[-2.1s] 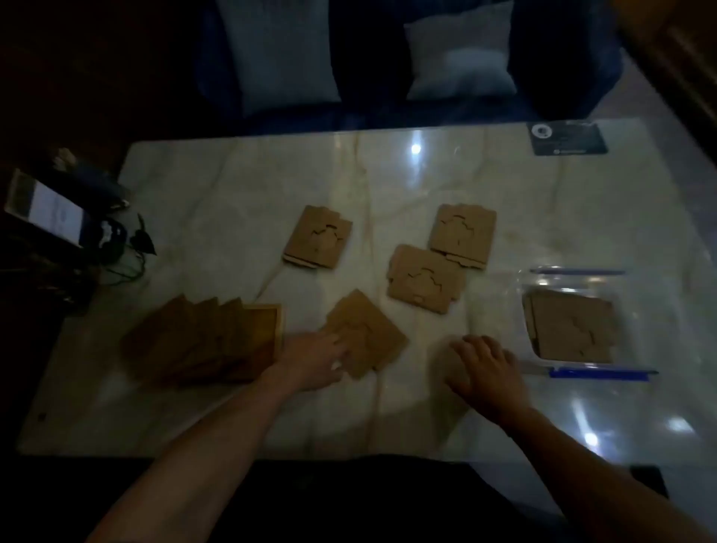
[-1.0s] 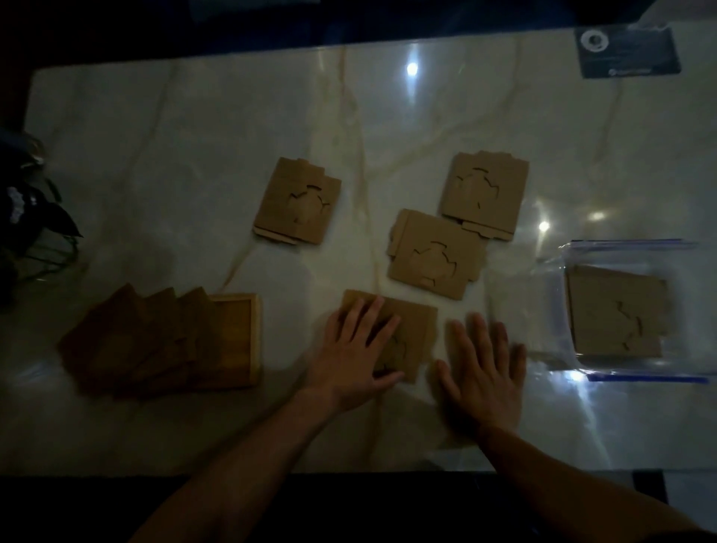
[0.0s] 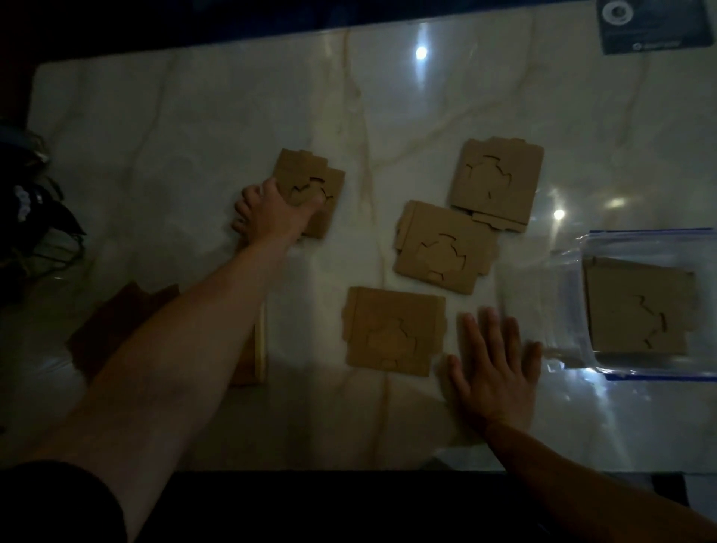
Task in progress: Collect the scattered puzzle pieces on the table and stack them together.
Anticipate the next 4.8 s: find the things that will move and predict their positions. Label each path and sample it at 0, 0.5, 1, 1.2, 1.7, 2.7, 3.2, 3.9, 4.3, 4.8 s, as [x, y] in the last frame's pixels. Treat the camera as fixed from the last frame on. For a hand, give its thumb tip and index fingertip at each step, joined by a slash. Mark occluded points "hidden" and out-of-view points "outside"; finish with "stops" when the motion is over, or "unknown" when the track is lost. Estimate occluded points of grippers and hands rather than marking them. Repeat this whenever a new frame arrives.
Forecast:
brown cardboard puzzle piece: [306, 193] [311, 186] [316, 191] [337, 212] [394, 333] [397, 334] [396, 339] stops
brown cardboard puzzle piece: [445, 246] [445, 246] [445, 246] [445, 246] [445, 246] [445, 246] [445, 246] [448, 248] [447, 249] [419, 250]
left hand: [322, 198]/[275, 184] [338, 187]/[279, 178] [348, 212]/[296, 176] [361, 242]/[317, 195] [392, 383]/[396, 308] [391, 380]/[402, 310] [390, 386]/[404, 314] [431, 282]/[442, 228] [426, 285]/[454, 227] [410, 289]/[419, 229]

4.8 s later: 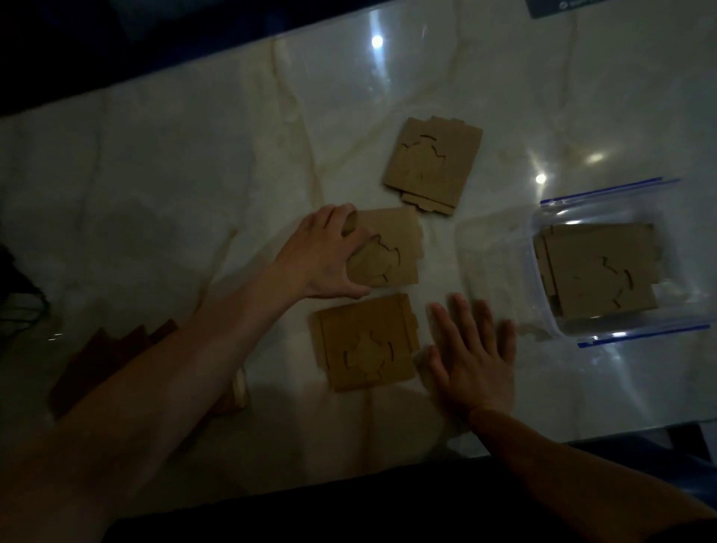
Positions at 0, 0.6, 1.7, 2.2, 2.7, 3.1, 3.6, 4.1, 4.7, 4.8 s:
brown cardboard puzzle piece: [376, 247] [365, 336] [369, 342] [364, 342] [364, 342] [364, 342] [364, 342] [364, 342] hidden hidden
brown cardboard puzzle piece: [432, 165] [432, 165] [432, 165] [432, 165] [441, 159] [441, 157] [391, 174] [372, 219] [362, 341] [362, 347]
left hand: [371, 289]/[371, 228] [357, 387]/[353, 316] [367, 390]/[362, 324] [383, 256]/[381, 215] [430, 200]/[447, 137] [425, 165]/[472, 170] [395, 205]/[398, 137] [359, 200]/[370, 182] [344, 309]/[360, 292] [346, 316]/[362, 298]

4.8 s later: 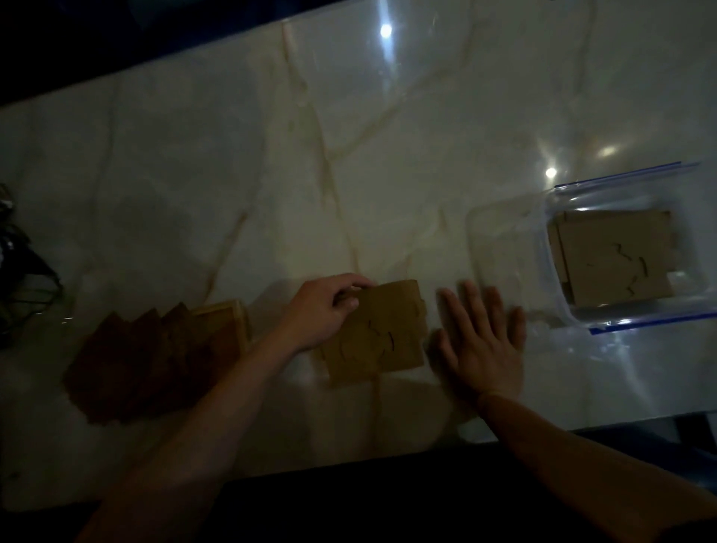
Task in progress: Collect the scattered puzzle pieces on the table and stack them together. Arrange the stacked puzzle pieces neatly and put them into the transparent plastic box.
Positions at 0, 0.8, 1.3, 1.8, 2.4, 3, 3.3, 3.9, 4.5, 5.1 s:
brown cardboard puzzle piece: [372, 330] [376, 329] [370, 330] [374, 331] [364, 341] [366, 344] [373, 352] [375, 352] [369, 357] [370, 355]
left hand: [355, 300]/[372, 283] [364, 302]/[363, 287] [315, 321]/[305, 307] [353, 332]/[322, 315] [340, 354]/[317, 338] [338, 354]/[329, 337] [347, 361]/[335, 345] [347, 357]/[331, 330] [387, 404]/[390, 342] [374, 393]/[374, 324]
right hand: [439, 332]/[452, 289] [440, 332]/[450, 289] [443, 323]/[454, 287] [388, 328]/[423, 304] [396, 356]/[397, 335] [390, 355]/[392, 338] [404, 363]/[402, 352] [389, 366]/[387, 350] [387, 371]/[386, 350] [384, 371]/[388, 348]

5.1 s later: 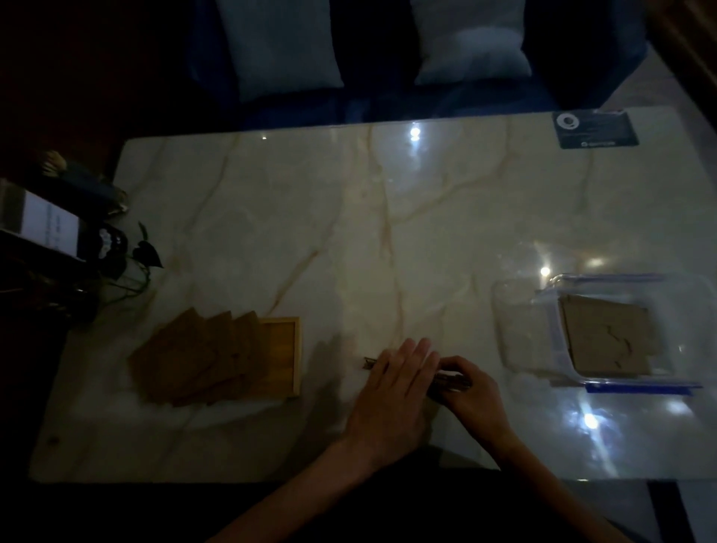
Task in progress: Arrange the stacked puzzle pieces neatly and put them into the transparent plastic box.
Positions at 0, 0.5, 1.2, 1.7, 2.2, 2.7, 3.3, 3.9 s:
brown cardboard puzzle piece: [418, 374] [417, 375] [421, 373] [422, 370] [421, 373] [423, 384] [548, 417] [661, 351]
left hand: [418, 406]/[428, 348] [360, 391]/[324, 335] [394, 383]/[390, 356] [393, 371]/[390, 356] [387, 378]/[385, 364] [396, 392]/[388, 376] [523, 427]/[510, 394] [625, 342]/[610, 324]
right hand: [424, 392]/[431, 373] [425, 392]/[431, 376] [428, 391]/[441, 368] [432, 384]/[444, 372] [432, 388]/[445, 374] [435, 402]/[446, 387] [594, 426]/[590, 397] [695, 352]/[691, 334]

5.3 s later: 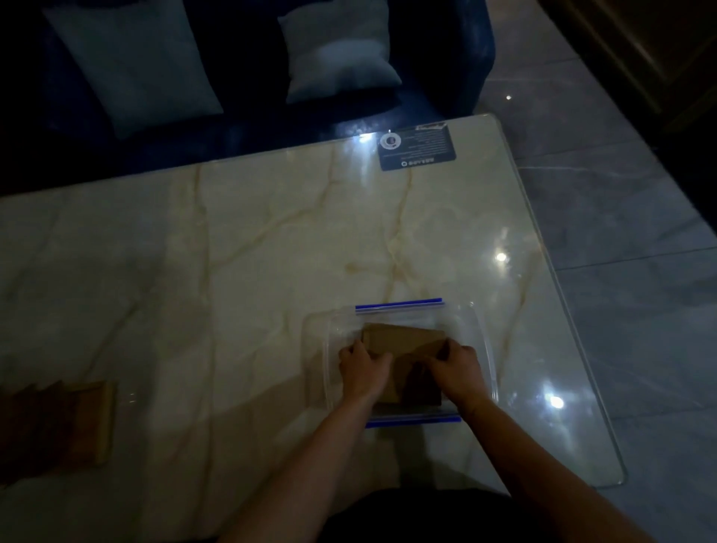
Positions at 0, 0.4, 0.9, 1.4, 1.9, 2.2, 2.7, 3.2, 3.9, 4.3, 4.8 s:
left hand: [388, 354]/[365, 339] [388, 355]/[365, 331] [386, 356]/[372, 347] [413, 362]/[398, 322] [414, 371]/[403, 327] [418, 370]/[411, 319] [446, 390]/[446, 356] [382, 344]/[362, 322] [380, 366]/[366, 358] [380, 368]/[367, 363] [372, 379]/[371, 365]
right hand: [420, 359]/[427, 350] [427, 359]/[427, 356] [425, 359]/[426, 353] [422, 414]/[446, 359] [421, 419]/[477, 348] [421, 419]/[476, 347] [424, 415]/[474, 348] [431, 377]/[449, 333] [419, 360]/[421, 350] [429, 362]/[430, 350] [433, 383]/[427, 366]

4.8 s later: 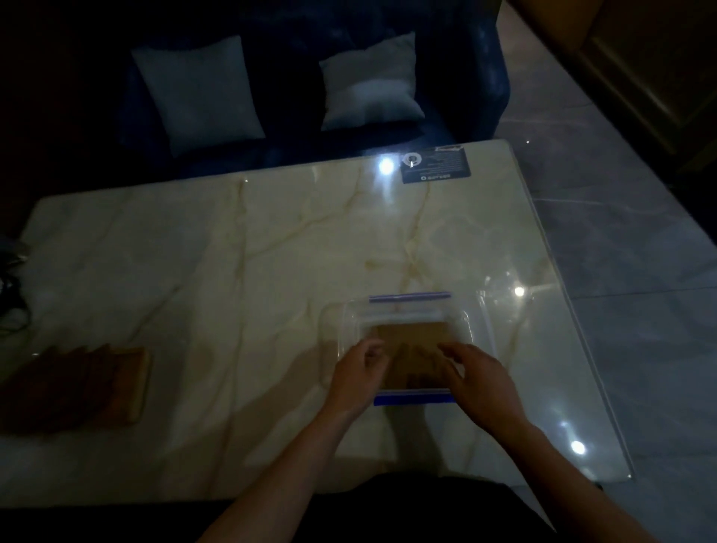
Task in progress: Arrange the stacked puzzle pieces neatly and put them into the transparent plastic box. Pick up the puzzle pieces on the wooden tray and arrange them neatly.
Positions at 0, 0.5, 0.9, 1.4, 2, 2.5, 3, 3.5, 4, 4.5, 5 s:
pile of dark brown cardboard puzzle pieces: [61, 389] [61, 389] [61, 389] [61, 389] [78, 386] [103, 382] [111, 395] [126, 374] [210, 396] [255, 393] [259, 394]
left hand: [385, 350]/[385, 340] [330, 477]/[327, 461] [236, 498]/[238, 484] [126, 480]/[134, 467] [9, 415]/[8, 422] [36, 398]/[0, 396] [57, 406]/[24, 396] [70, 404]/[42, 389] [147, 409]/[137, 386] [198, 397]/[187, 383] [219, 404]/[211, 382]
right hand: [441, 354]/[435, 342] [419, 472]/[415, 447] [334, 478]/[338, 466] [204, 458]/[215, 445] [75, 393]/[99, 373] [78, 385]/[91, 378] [86, 397]/[72, 394] [74, 399]/[86, 379] [176, 415]/[179, 390] [248, 411]/[241, 390] [243, 403]/[243, 389]

